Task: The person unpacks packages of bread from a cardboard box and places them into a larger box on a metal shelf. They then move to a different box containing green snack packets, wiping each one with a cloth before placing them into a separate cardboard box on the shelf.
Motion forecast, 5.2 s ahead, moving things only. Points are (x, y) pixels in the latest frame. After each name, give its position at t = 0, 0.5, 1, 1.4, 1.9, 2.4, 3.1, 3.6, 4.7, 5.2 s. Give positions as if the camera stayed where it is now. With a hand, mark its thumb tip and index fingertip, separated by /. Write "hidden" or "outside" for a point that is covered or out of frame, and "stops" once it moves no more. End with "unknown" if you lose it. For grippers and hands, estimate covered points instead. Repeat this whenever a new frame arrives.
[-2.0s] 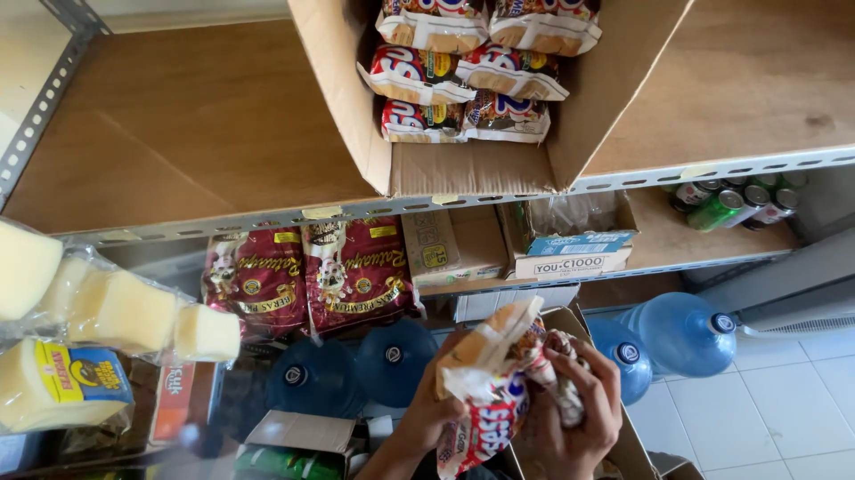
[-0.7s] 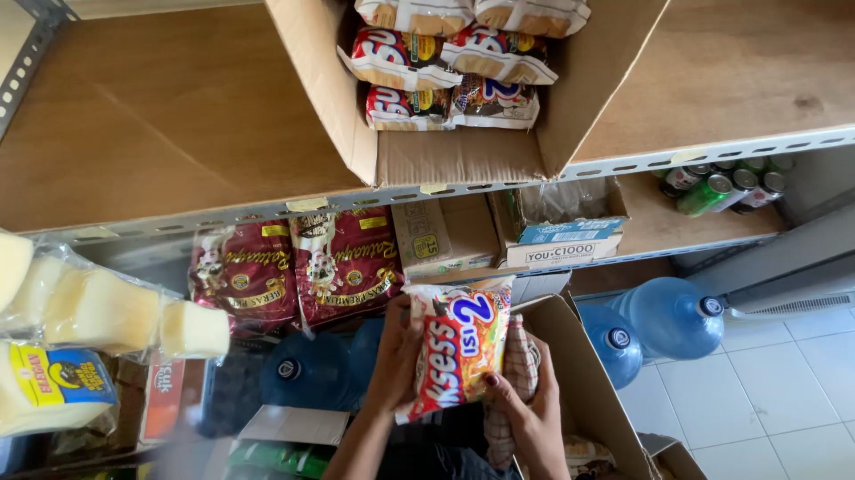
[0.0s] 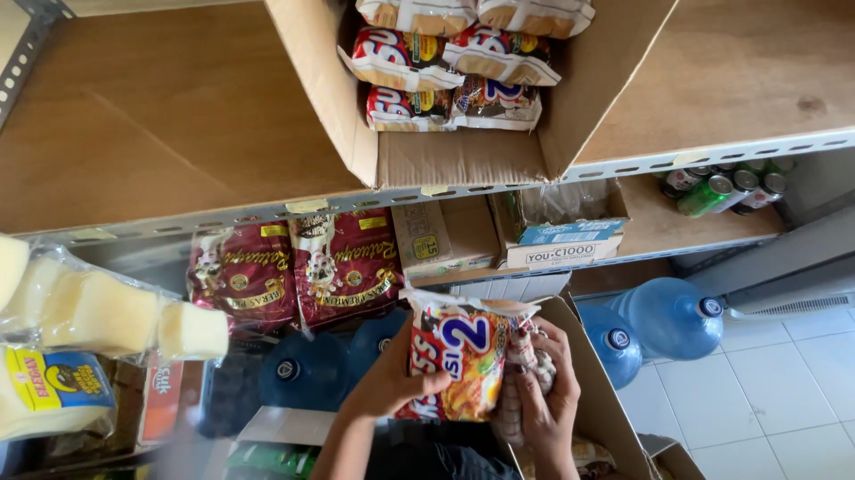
checkered cloth: (521, 377) (501, 373) (491, 415) (528, 391) (514, 352) (507, 394) (492, 402) (460, 407) (549, 352) (541, 329)
Sukses's instant noodle packet: (461, 360) (438, 363) (425, 349) (477, 376) (448, 377) (450, 366) (455, 361) (426, 355) (491, 232) outside
left hand: (445, 380)/(441, 311) (408, 354)/(423, 327) (372, 343)/(415, 321) (439, 337)/(452, 316) (428, 359)/(452, 331) (398, 360)/(438, 323) (433, 345)/(448, 329) (433, 341)/(449, 323) (473, 281)/(449, 207) outside
right hand: (515, 372)/(521, 346) (487, 410)/(482, 382) (484, 447)/(479, 415) (518, 409)/(528, 373) (496, 368)/(508, 339) (505, 380)/(505, 341) (481, 424)/(487, 383) (418, 447)/(451, 400) (518, 385)/(547, 373) unknown

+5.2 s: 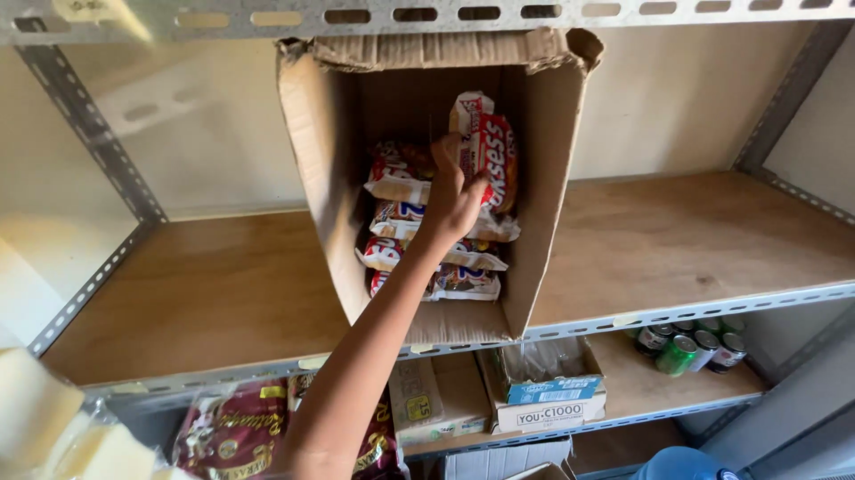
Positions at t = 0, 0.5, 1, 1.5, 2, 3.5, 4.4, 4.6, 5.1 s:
checkered cloth: (532, 474) (515, 440) (491, 195) (565, 224) (500, 323) outside outside outside outside
Sukses's instant noodle packet: (484, 153) (480, 174) (488, 155) (477, 161) (493, 201) hidden hidden hidden hidden
left hand: (485, 171)/(459, 138) (474, 156)/(456, 150) (439, 181)/(450, 148) (425, 178)/(439, 149) (452, 247)/(466, 212) outside outside/(493, 472) outside/(463, 465) outside/(434, 468)

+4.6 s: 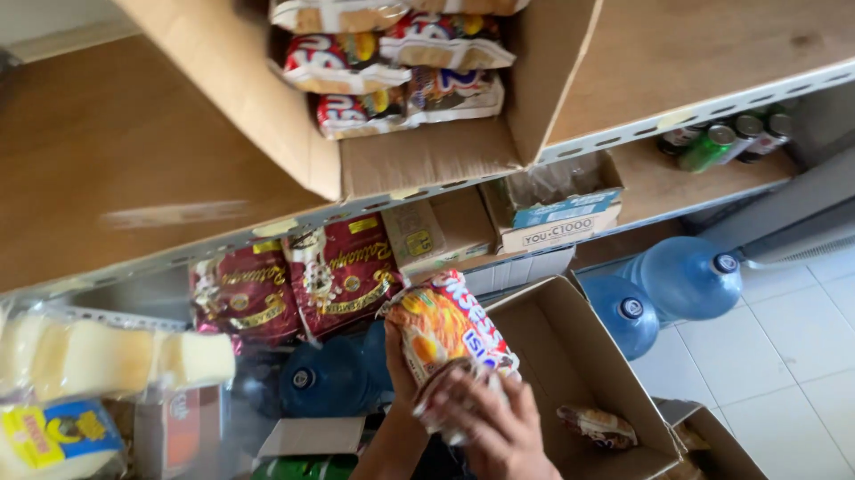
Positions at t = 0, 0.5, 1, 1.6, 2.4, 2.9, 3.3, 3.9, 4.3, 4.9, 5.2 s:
checkered cloth: (457, 400) (426, 409) (445, 409) (474, 388) (514, 384) (484, 388) (506, 334) (503, 348) (500, 388) (510, 347) (474, 385)
Sukses's instant noodle packet: (448, 333) (429, 334) (445, 346) (446, 362) (427, 380) (433, 340) (456, 381) (451, 374) (449, 371) (458, 372) (441, 361)
left hand: (403, 325)/(453, 292) (367, 329)/(425, 297) (404, 373)/(447, 290) (412, 362)/(450, 292) (362, 376)/(424, 299) (412, 330)/(400, 292) (440, 351)/(440, 313) (419, 344)/(426, 312) (411, 336)/(435, 319) (459, 388)/(452, 316) (437, 382)/(437, 318)
right hand: (466, 412)/(452, 389) (432, 424)/(418, 393) (443, 423)/(424, 408) (468, 403)/(464, 374) (514, 366)/(509, 328) (466, 400)/(486, 359) (496, 349)/(495, 321) (497, 366)/(496, 338) (470, 413)/(477, 389) (501, 352)/(509, 327) (456, 405)/(463, 375)

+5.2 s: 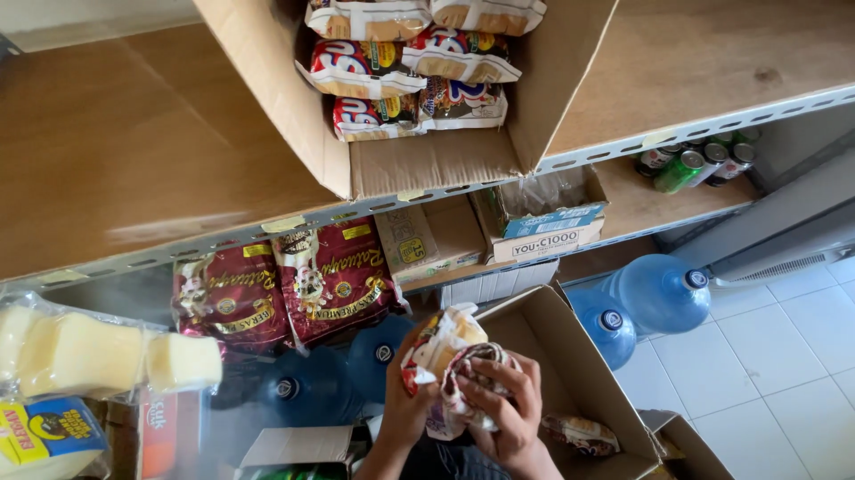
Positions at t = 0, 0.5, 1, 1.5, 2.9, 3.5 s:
checkered cloth: (476, 384) (446, 398) (506, 391) (470, 407) (486, 379) (439, 390)
Sukses's instant noodle packet: (441, 363) (406, 341) (435, 359) (436, 360) (455, 366) (413, 338)
left hand: (439, 382)/(435, 320) (358, 368)/(390, 332) (356, 338)/(406, 307) (403, 339)/(419, 313) (412, 359)/(447, 336) (369, 347)/(406, 323)
right hand: (457, 405)/(465, 375) (443, 407)/(442, 388) (511, 385)/(498, 341) (454, 437)/(452, 403) (473, 389)/(482, 364) (441, 407)/(433, 381)

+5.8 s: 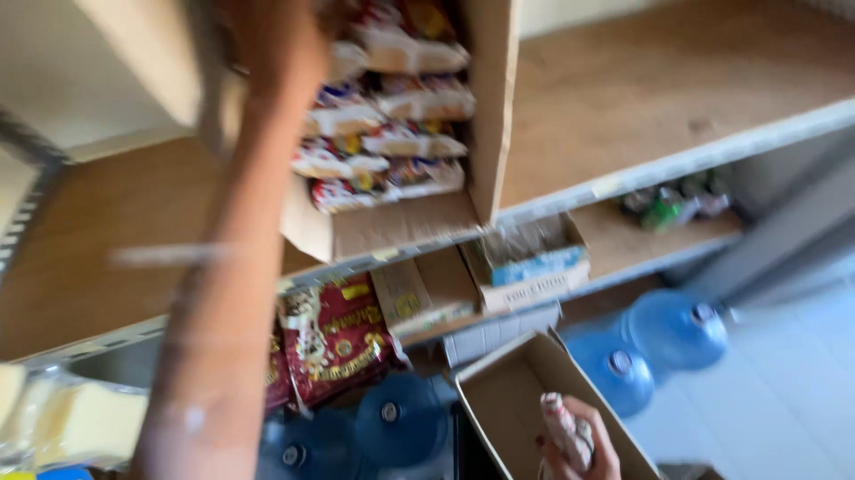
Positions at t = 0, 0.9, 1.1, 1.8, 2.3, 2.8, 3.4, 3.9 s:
checkered cloth: hidden outside outside outside (443, 390) (441, 374) (472, 412) (470, 444)
Sukses's instant noodle packet: hidden outside outside (485, 412) (422, 428) (420, 435) (417, 441) (402, 401)
left hand: (342, 21)/(311, 2) (516, 451)/(523, 434) (512, 444)/(517, 425) (449, 418)/(477, 423) (395, 414)/(438, 383) (381, 453)/(418, 399) (406, 455)/(411, 374) (362, 421)/(338, 375)

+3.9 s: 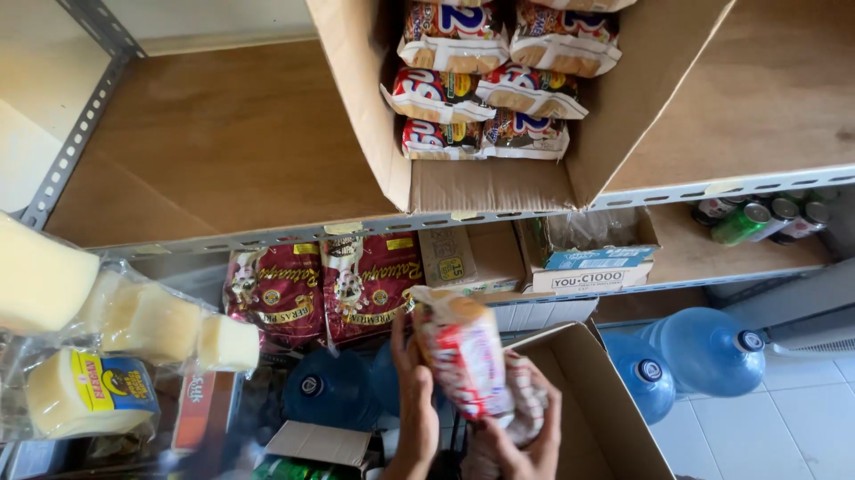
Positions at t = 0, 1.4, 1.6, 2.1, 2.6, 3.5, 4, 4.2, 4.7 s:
checkered cloth: (518, 407) (536, 376) (564, 357) (518, 351) (527, 371) (479, 402) (479, 423) (550, 364) (524, 406)
Sukses's instant noodle packet: (461, 353) (491, 388) (497, 384) (477, 378) (440, 357) (482, 347) (463, 348) (473, 392) (465, 393)
left hand: (422, 365)/(394, 316) (506, 439)/(488, 344) (500, 434)/(482, 346) (444, 360)/(452, 326) (390, 357)/(433, 334) (429, 367)/(438, 332) (431, 389)/(422, 335) (434, 373)/(464, 355) (424, 362)/(461, 359)
right hand: (487, 423)/(528, 377) (524, 394)/(532, 371) (552, 375)/(559, 343) (511, 372)/(512, 334) (521, 382)/(532, 354) (474, 412)/(475, 388) (478, 441)/(477, 417) (543, 378)/(535, 354) (527, 452)/(520, 426)

